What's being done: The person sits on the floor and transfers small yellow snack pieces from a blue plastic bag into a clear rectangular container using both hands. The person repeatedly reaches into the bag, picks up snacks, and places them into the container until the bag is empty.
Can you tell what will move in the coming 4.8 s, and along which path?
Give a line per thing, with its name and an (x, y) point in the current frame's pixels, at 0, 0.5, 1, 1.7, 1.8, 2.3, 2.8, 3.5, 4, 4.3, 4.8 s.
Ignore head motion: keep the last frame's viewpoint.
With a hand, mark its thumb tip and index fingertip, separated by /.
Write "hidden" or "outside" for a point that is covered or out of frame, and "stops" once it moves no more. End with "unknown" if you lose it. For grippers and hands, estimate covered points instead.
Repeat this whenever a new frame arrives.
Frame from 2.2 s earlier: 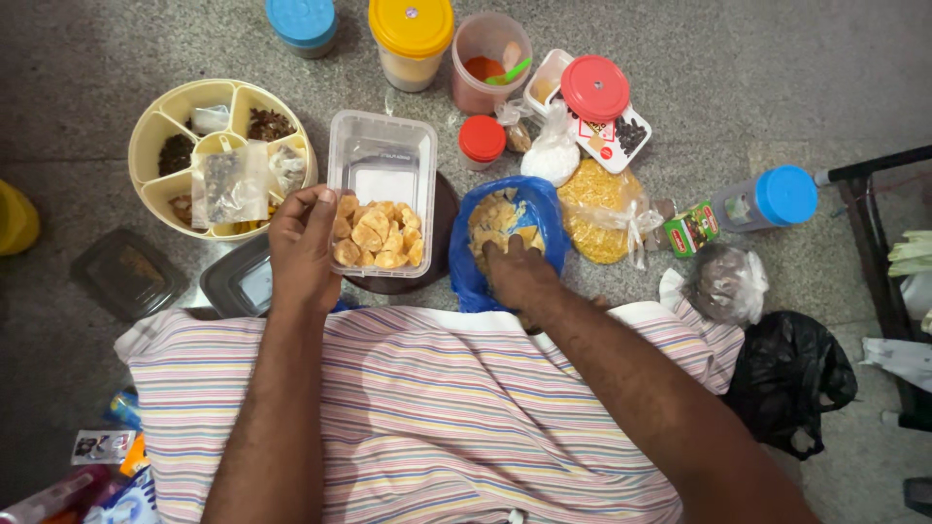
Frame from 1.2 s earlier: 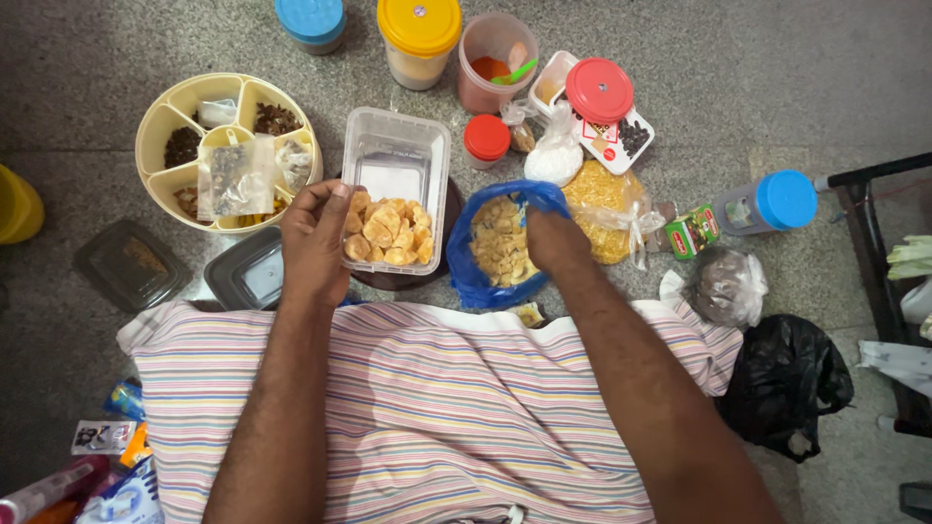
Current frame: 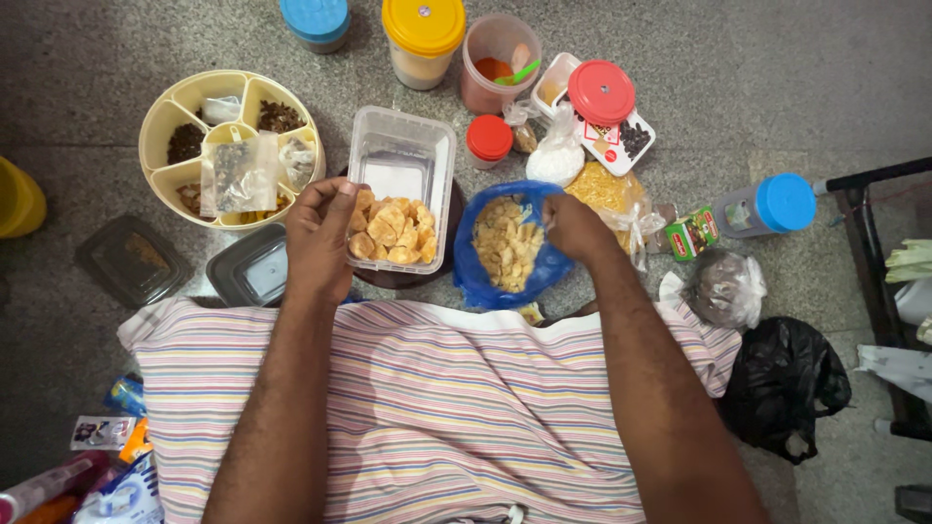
clear rectangular plastic container: (400, 189) (410, 192) (414, 193) (424, 200) (424, 199) (439, 207) (453, 219) (455, 224) (456, 224) (457, 222) (430, 208)
handful of yellow snack pieces: hidden hidden hidden hidden hidden (516, 189) (433, 216) (432, 212) (426, 215) stops
left hand: (348, 188)/(352, 186) (358, 189)/(364, 188) (363, 189)/(367, 185) (375, 196)/(380, 192) (375, 196)/(381, 193) (394, 203)/(395, 201) (413, 214)/(411, 205) (412, 215)/(414, 203) (415, 215)/(416, 205) (414, 214)/(414, 203) (377, 205)/(377, 192)
right hand: (550, 230)/(545, 224) (499, 251)/(496, 217) (513, 259)/(500, 232) (509, 224)/(507, 217) (512, 227)/(509, 220) (521, 199)/(519, 177) (463, 224)/(438, 211) (458, 219)/(440, 195) (458, 213)/(437, 204) (468, 222)/(441, 207) (549, 189)/(536, 185)

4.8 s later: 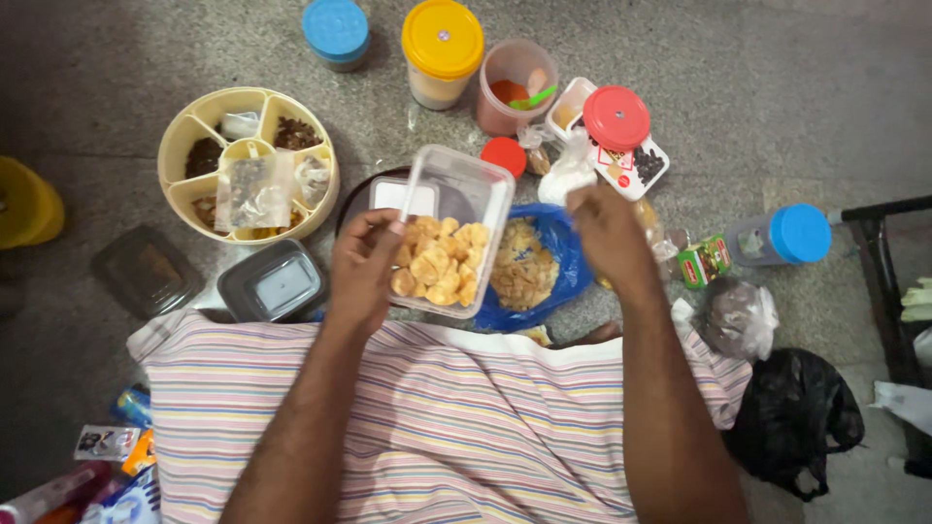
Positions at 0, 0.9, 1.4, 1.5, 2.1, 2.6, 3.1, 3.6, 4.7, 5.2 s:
clear rectangular plastic container: (450, 231) (436, 219) (439, 221) (440, 220) (436, 220) (437, 218) (439, 220) (436, 220) (435, 221) (447, 234)
right hand: (568, 214)/(555, 208) (540, 252)/(543, 235) (530, 233)/(528, 210) (525, 235)/(529, 209) (524, 228)/(525, 210) (506, 235)/(507, 217) (533, 257)/(529, 245) (518, 266)/(513, 249) (533, 286)/(523, 270) (539, 256)/(541, 236)

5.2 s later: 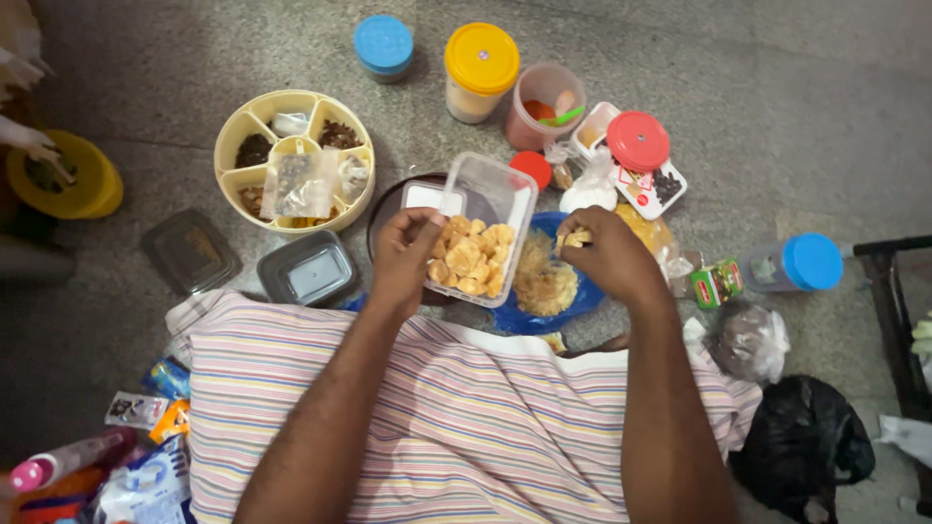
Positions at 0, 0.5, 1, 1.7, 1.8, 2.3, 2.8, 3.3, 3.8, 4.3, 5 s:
clear rectangular plastic container: (479, 230) (491, 240) (495, 242) (502, 247) (502, 247) (480, 229) (463, 217) (464, 216) (463, 219) (464, 219) (439, 220)
handful of yellow snack pieces: (577, 239) (516, 254) (507, 257) (492, 241) (497, 236) hidden hidden hidden hidden hidden hidden
left hand: (438, 220)/(439, 217) (456, 228)/(456, 225) (459, 230)/(459, 225) (463, 233)/(465, 225) (463, 233)/(465, 225) (434, 223)/(435, 215) (414, 211)/(421, 205) (416, 210)/(422, 205) (416, 212)/(420, 208) (417, 211)/(420, 207) (406, 215)/(402, 207)
right hand: (563, 258)/(566, 240) (505, 273)/(498, 252) (514, 271)/(506, 252) (496, 250)/(480, 238) (495, 244)/(481, 233) (583, 224)/(584, 215) (541, 295)/(533, 275) (530, 294)/(519, 276) (541, 281)/(537, 267) (539, 264)/(539, 249) (520, 291)/(514, 231)

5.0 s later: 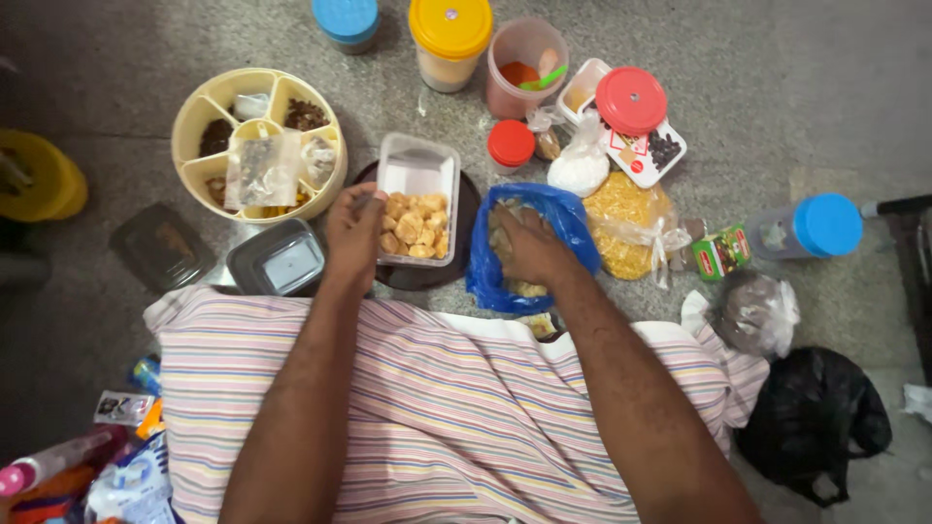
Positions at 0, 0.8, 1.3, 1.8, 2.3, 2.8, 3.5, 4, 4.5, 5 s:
clear rectangular plastic container: (417, 199) (411, 206) (411, 206) (411, 206) (411, 206) (413, 211) (408, 192) (425, 177) (437, 178) (460, 191)
blue plastic bag of snacks: (530, 247) (541, 244) (534, 235) (523, 251) (513, 253) (505, 261) stops
left hand: (381, 196)/(377, 188) (542, 300)/(519, 269) (511, 278)/(508, 260) (484, 301)/(469, 246) (485, 283)/(464, 245) (385, 210)/(376, 215) (375, 192)/(370, 196) (381, 189)/(378, 186) (397, 188)/(391, 188) (422, 195)/(417, 196)
right hand: (506, 269)/(497, 207) (544, 228)/(531, 219) (560, 240)/(538, 226) (515, 245)/(509, 218) (502, 260)/(499, 230) (514, 257)/(510, 238) (524, 266)/(520, 248) (491, 243)/(481, 228) (485, 246)/(485, 229) (479, 246)/(472, 228)

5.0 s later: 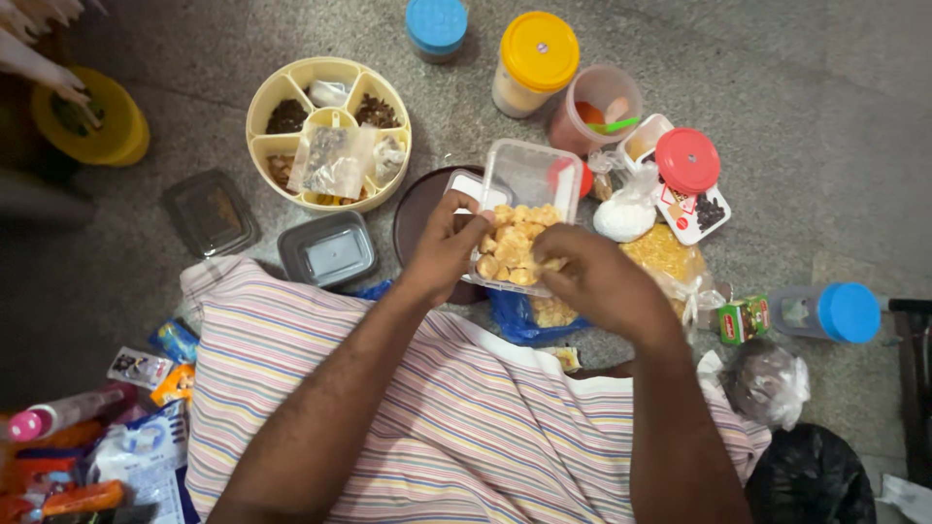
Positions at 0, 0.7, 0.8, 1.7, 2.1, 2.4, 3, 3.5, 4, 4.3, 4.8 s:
clear rectangular plastic container: (524, 218) (523, 219) (519, 217) (541, 231) (501, 208) (494, 207) (493, 206) (497, 210) stops
left hand: (489, 216)/(482, 216) (488, 215)/(480, 217) (486, 214)/(478, 215) (501, 228)/(495, 227) (460, 210)/(455, 204) (455, 207)/(450, 204) (455, 205)/(449, 203) (459, 213)/(452, 208) stops
right hand: (545, 278)/(541, 259) (540, 270)/(545, 255) (539, 269)/(544, 254) (535, 243)/(536, 230) (604, 271)/(595, 256) (563, 290)/(563, 259) (551, 305)/(548, 279) (578, 301)/(574, 287) (567, 334)/(574, 279) (559, 336)/(572, 285) (576, 304)/(579, 287)

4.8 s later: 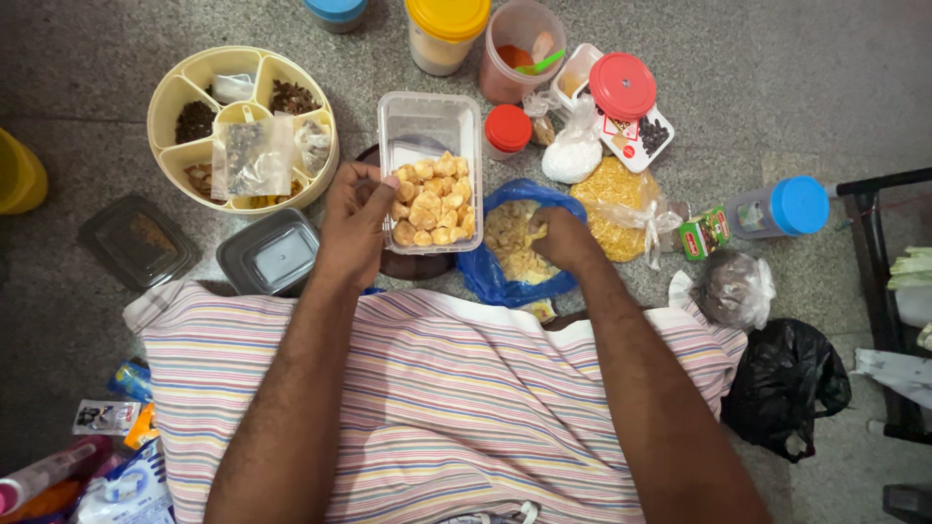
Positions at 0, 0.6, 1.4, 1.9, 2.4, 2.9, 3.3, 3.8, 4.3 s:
clear rectangular plastic container: (430, 173) (434, 174) (443, 177) (464, 191) (466, 188) (458, 181) (465, 185) stops
handful of yellow snack pieces: hidden hidden (546, 208) (478, 194) (508, 178) (458, 223) (513, 181) (512, 177) (488, 186)
left hand: (393, 180)/(385, 176) (396, 181)/(388, 177) (407, 185)/(397, 182) (429, 191)/(422, 189) (432, 191)/(423, 190) (424, 183)/(417, 184) (429, 187)/(422, 188) stops
right hand: (535, 248)/(535, 230) (519, 249)/(510, 230) (539, 210)/(539, 197) (471, 210)/(468, 185) (497, 190)/(496, 170) (464, 242)/(459, 218) (504, 185)/(507, 176) (508, 186)/(500, 173) (494, 199)/(493, 184)

